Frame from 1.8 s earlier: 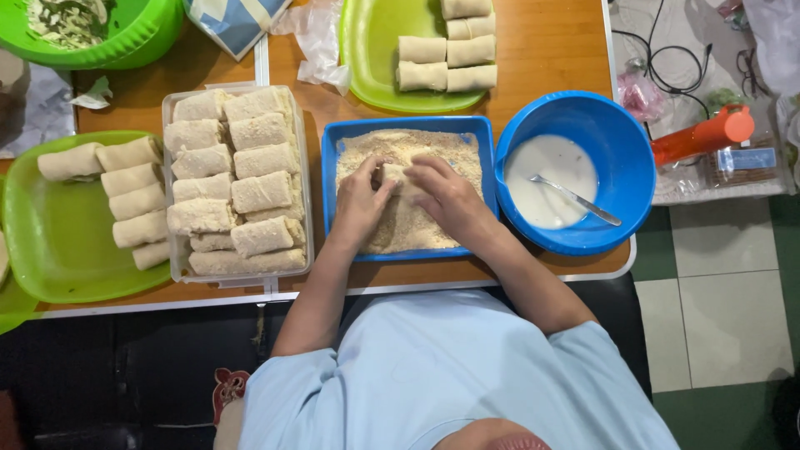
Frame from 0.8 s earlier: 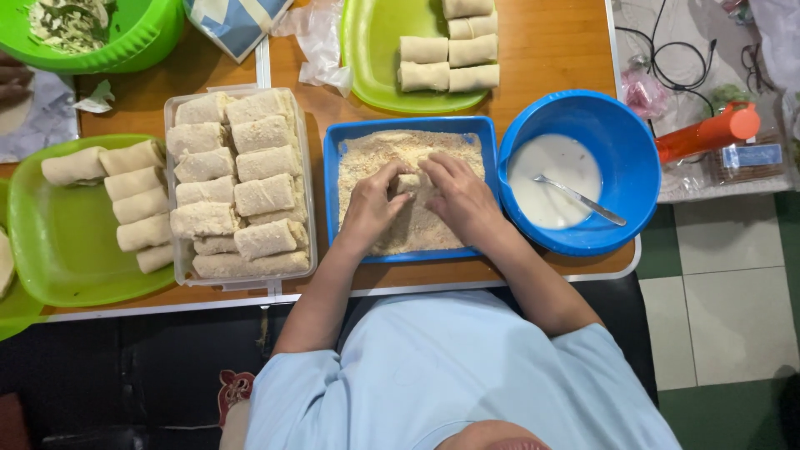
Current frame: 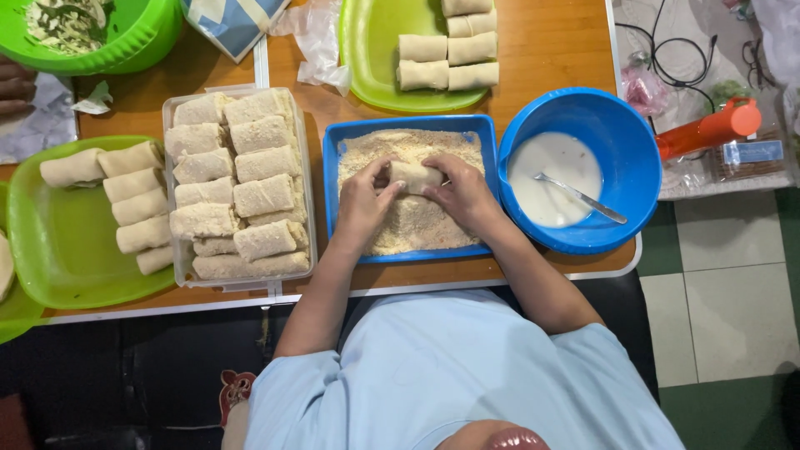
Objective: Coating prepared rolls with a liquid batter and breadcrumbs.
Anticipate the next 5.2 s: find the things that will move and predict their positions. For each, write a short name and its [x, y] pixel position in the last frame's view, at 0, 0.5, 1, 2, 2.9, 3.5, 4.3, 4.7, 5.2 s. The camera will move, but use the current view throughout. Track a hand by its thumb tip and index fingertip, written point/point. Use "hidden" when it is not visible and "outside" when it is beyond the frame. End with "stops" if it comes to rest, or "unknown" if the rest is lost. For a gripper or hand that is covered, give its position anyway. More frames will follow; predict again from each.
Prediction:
breadcrumb-coated roll: [415, 176] [419, 173] [406, 168] [420, 188] [411, 180] [416, 180] [277, 259] [276, 264] [276, 273]
left hand: [403, 189]/[395, 162] [394, 231]/[381, 188] [381, 189]/[392, 159] [413, 200]/[411, 179] [413, 187]/[402, 162] [424, 188]/[410, 163] [285, 253]/[265, 239] [284, 259]/[254, 247] [292, 268]/[267, 236]
right hand: [425, 194]/[424, 166] [421, 238]/[417, 200] [422, 193]/[411, 171] [430, 206]/[428, 180] [448, 189]/[448, 175] [433, 196]/[429, 167] [430, 198]/[423, 175] [428, 202]/[419, 185] [428, 203]/[418, 187]

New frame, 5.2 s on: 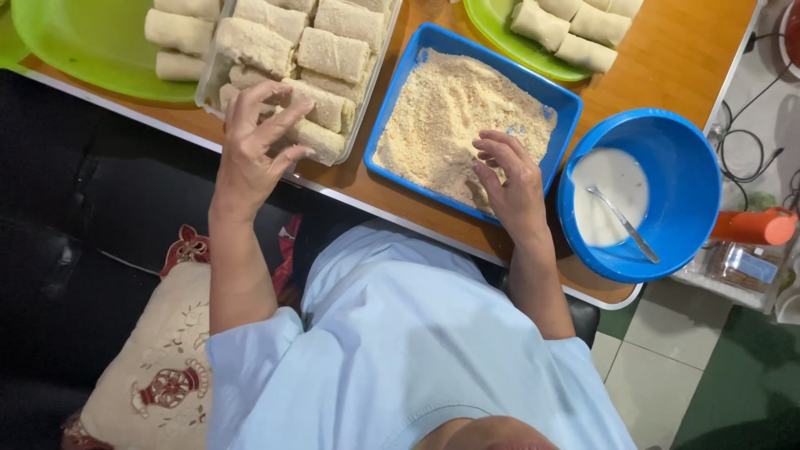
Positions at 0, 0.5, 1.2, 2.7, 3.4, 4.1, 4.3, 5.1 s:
breadcrumb-coated roll: [312, 138] [305, 140] [312, 130] [405, 115] stops
left hand: [312, 152]/[310, 101] [313, 154]/[300, 126] [334, 141]/[317, 112] [426, 148]/[437, 117] [465, 128]/[492, 126] [481, 183]/[497, 173] [478, 185]/[486, 177] [472, 167]/[489, 136]
right hand: [475, 165]/[475, 144] [472, 163]/[471, 144] [333, 105]/[324, 72] [492, 151]/[496, 144] [461, 181]/[494, 127] [489, 175]/[495, 156] [490, 181]/[491, 158] [467, 188]/[481, 140]

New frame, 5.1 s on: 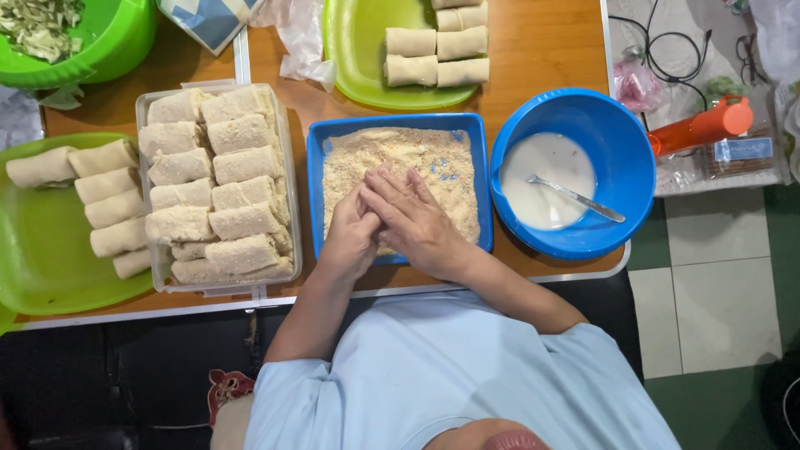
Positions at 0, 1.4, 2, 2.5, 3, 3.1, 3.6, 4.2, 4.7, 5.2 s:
left hand: [387, 203]/[388, 169] [398, 215]/[371, 157] [371, 198]/[375, 178] [359, 200]/[374, 167] [348, 196]/[384, 163] [345, 186]/[382, 160] [346, 191]/[393, 168] [397, 204]/[385, 197] [391, 203]/[380, 215] [398, 207]/[396, 206]
right hand: [388, 226]/[369, 187] [393, 226]/[387, 217] [413, 208]/[379, 180] [376, 241]/[366, 183] [384, 212]/[386, 160] [372, 233]/[369, 179] [395, 209]/[389, 161] [401, 198]/[415, 195] [404, 213]/[411, 209] [408, 209]/[415, 206]

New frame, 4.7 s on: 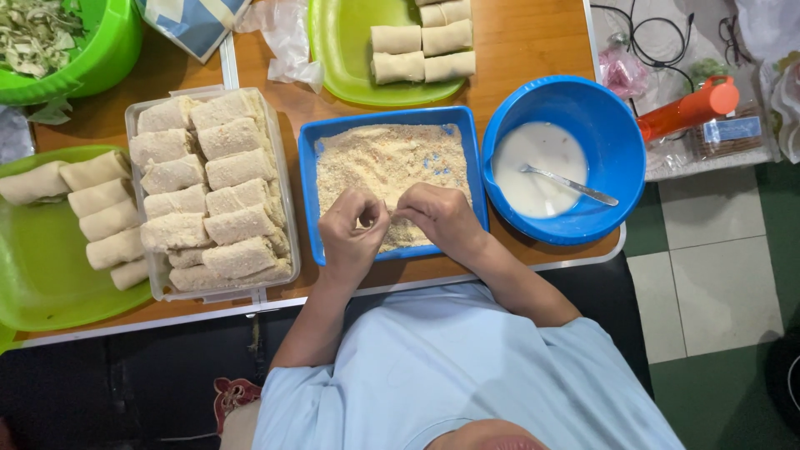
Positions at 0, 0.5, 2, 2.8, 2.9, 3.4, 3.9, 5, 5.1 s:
left hand: [384, 204]/[374, 215] [392, 207]/[389, 206] [393, 210]/[390, 209] [398, 220]/[399, 210] [397, 219]/[398, 210] [395, 212]/[396, 209] [369, 216]/[386, 183] [361, 213]/[365, 168] [363, 211]/[367, 170]
right hand: [398, 213]/[405, 209] [401, 209]/[409, 206] [406, 204]/[388, 187] [401, 213]/[395, 202] [402, 211]/[396, 201] [408, 205]/[397, 192] [367, 255]/[362, 186] [401, 196]/[397, 163] [413, 193]/[401, 170]

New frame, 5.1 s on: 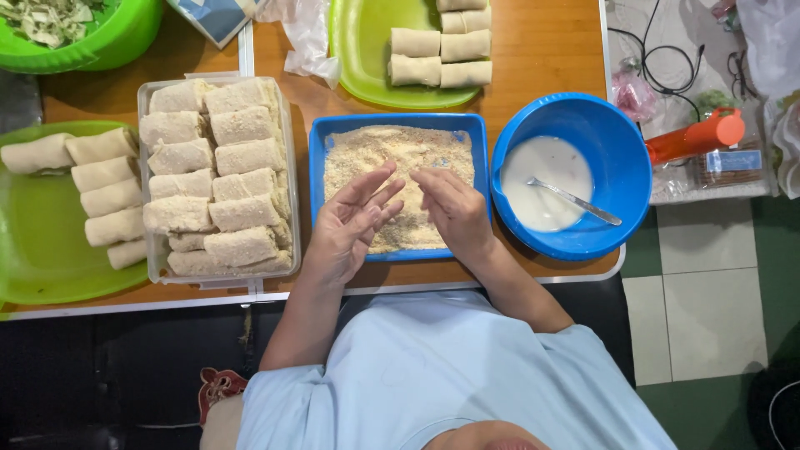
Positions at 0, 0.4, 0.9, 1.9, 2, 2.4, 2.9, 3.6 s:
left hand: [377, 209]/[383, 170] [378, 209]/[387, 174] [332, 196]/[385, 166] [354, 189]/[393, 164] [349, 183]/[384, 155] [343, 174]/[380, 146] [330, 174]/[382, 146] [325, 184]/[377, 144]
right hand: [425, 196]/[415, 172] [421, 195]/[397, 173] [364, 270]/[350, 204] [394, 201]/[390, 157] [386, 215]/[394, 163] [366, 253]/[361, 201] [381, 211]/[394, 160] [380, 223]/[388, 168]

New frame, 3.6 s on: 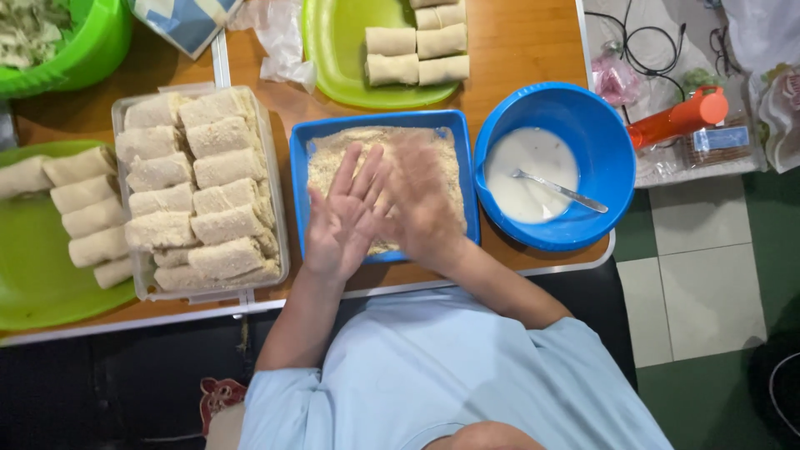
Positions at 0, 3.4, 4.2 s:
metal spoon: [560, 190] [559, 172] [581, 151]
right hand: [367, 223]/[371, 167] [566, 177]/[568, 159] [609, 168]/[600, 158]

